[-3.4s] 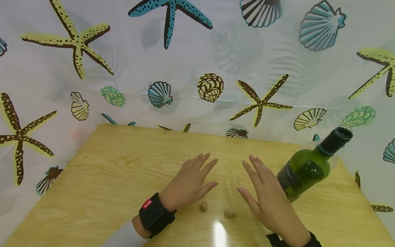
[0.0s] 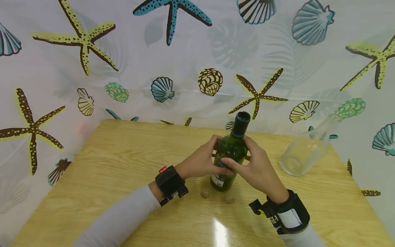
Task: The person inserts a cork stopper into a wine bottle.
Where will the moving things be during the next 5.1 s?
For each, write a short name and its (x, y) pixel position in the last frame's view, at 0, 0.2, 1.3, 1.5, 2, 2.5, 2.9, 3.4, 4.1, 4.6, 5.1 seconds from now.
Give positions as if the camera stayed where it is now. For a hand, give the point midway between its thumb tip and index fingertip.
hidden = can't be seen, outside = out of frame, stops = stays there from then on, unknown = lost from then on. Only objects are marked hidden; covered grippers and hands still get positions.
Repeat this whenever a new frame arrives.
green wine bottle: (230, 154) (226, 156) (225, 162) (225, 162) (225, 163) (226, 163) (229, 164) stops
cork stopper: (230, 199) (230, 199) (230, 199) (230, 199) (231, 196) (240, 192) (251, 184) (262, 147) (246, 121) (245, 124) (246, 125)
left hand: (230, 155) (228, 157) (225, 164) (225, 165) (225, 166) (227, 166) (227, 166) (228, 166) (227, 166) (230, 163) (228, 156)
right hand: (228, 145) (225, 148) (225, 156) (227, 176) (227, 194) (236, 192) (241, 181) (250, 144) (243, 121) (240, 124) (244, 126)

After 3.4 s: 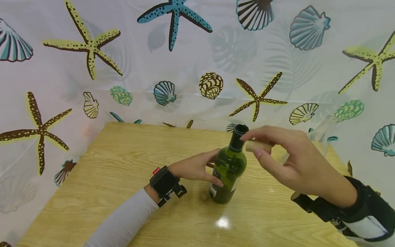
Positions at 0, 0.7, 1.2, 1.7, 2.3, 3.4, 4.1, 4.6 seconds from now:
cork stopper: (258, 147) (243, 122) (243, 125) (243, 126) (244, 126) (242, 123) stops
left hand: (228, 167) (227, 167) (229, 164) (228, 157) (232, 163) (227, 161) (230, 159) (230, 160)
right hand: (247, 144) (241, 123) (238, 125) (242, 127) (240, 127) (237, 122) (241, 125) (240, 124)

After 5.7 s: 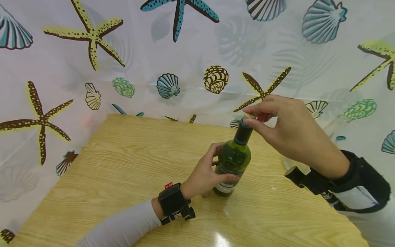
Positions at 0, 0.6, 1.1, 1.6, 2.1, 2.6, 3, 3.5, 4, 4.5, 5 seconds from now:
green wine bottle: (233, 158) (234, 163) (231, 162) (230, 155) (227, 138) (216, 124) (207, 115) stops
clear glass bottle: (328, 132) (328, 132) (328, 132) (328, 132) (328, 132) (328, 132) (328, 132) (328, 132) (328, 132) (328, 132) (318, 148)
cork stopper: (249, 117) (249, 118) (248, 117) (243, 112) (236, 96) (221, 81) (211, 73) stops
left hand: (233, 158) (226, 163) (227, 159) (224, 157) (221, 143) (212, 129) (204, 120) (200, 125) (207, 171) (208, 191) (208, 191)
right hand: (243, 119) (238, 151) (236, 155) (233, 149) (229, 133) (219, 118) (210, 110) (212, 110) (270, 127) (330, 133) (317, 136)

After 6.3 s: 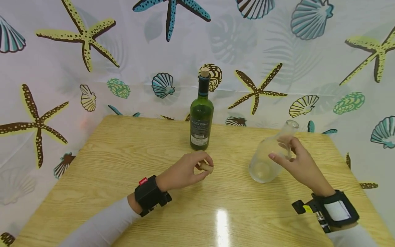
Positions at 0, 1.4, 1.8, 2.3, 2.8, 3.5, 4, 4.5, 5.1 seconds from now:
clear glass bottle: (272, 154) (237, 177) (232, 181) (224, 184) (219, 186) (218, 187) (214, 184) (213, 183) (211, 178)
cork stopper: (206, 167) (240, 137) (247, 145) (235, 152) (229, 158) (228, 160) (223, 156) (220, 151) (218, 145)
left hand: (212, 169) (240, 136) (246, 143) (237, 150) (230, 157) (231, 158) (227, 155) (226, 155) (221, 148)
right hand: (272, 145) (240, 167) (235, 172) (227, 177) (222, 177) (224, 176) (217, 180) (216, 176) (216, 171)

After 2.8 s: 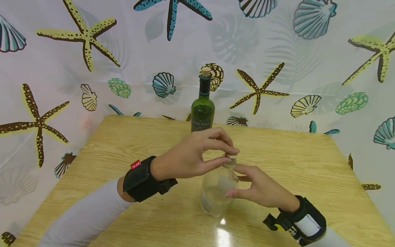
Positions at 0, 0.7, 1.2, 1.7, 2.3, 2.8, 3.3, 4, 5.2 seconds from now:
clear glass bottle: (220, 187) (219, 187) (215, 184) (214, 183) (212, 179) (212, 179) (211, 178) (211, 176) (211, 174)
cork stopper: (230, 158) (229, 160) (224, 157) (222, 152) (219, 145) (218, 147) (219, 146) (218, 145) (217, 143)
left hand: (232, 157) (233, 159) (228, 155) (228, 155) (223, 149) (224, 151) (223, 149) (222, 145) (209, 167)
right hand: (223, 177) (225, 177) (218, 180) (217, 176) (217, 171) stops

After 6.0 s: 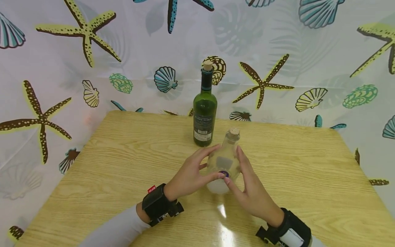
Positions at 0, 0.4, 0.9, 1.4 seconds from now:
clear glass bottle: (223, 163) (231, 154) (239, 142) (242, 132)
cork stopper: (234, 133) (241, 122) (251, 109) (256, 97)
left hand: (222, 158) (228, 149) (237, 139) (242, 127)
right hand: (232, 162) (237, 153) (245, 141) (249, 129)

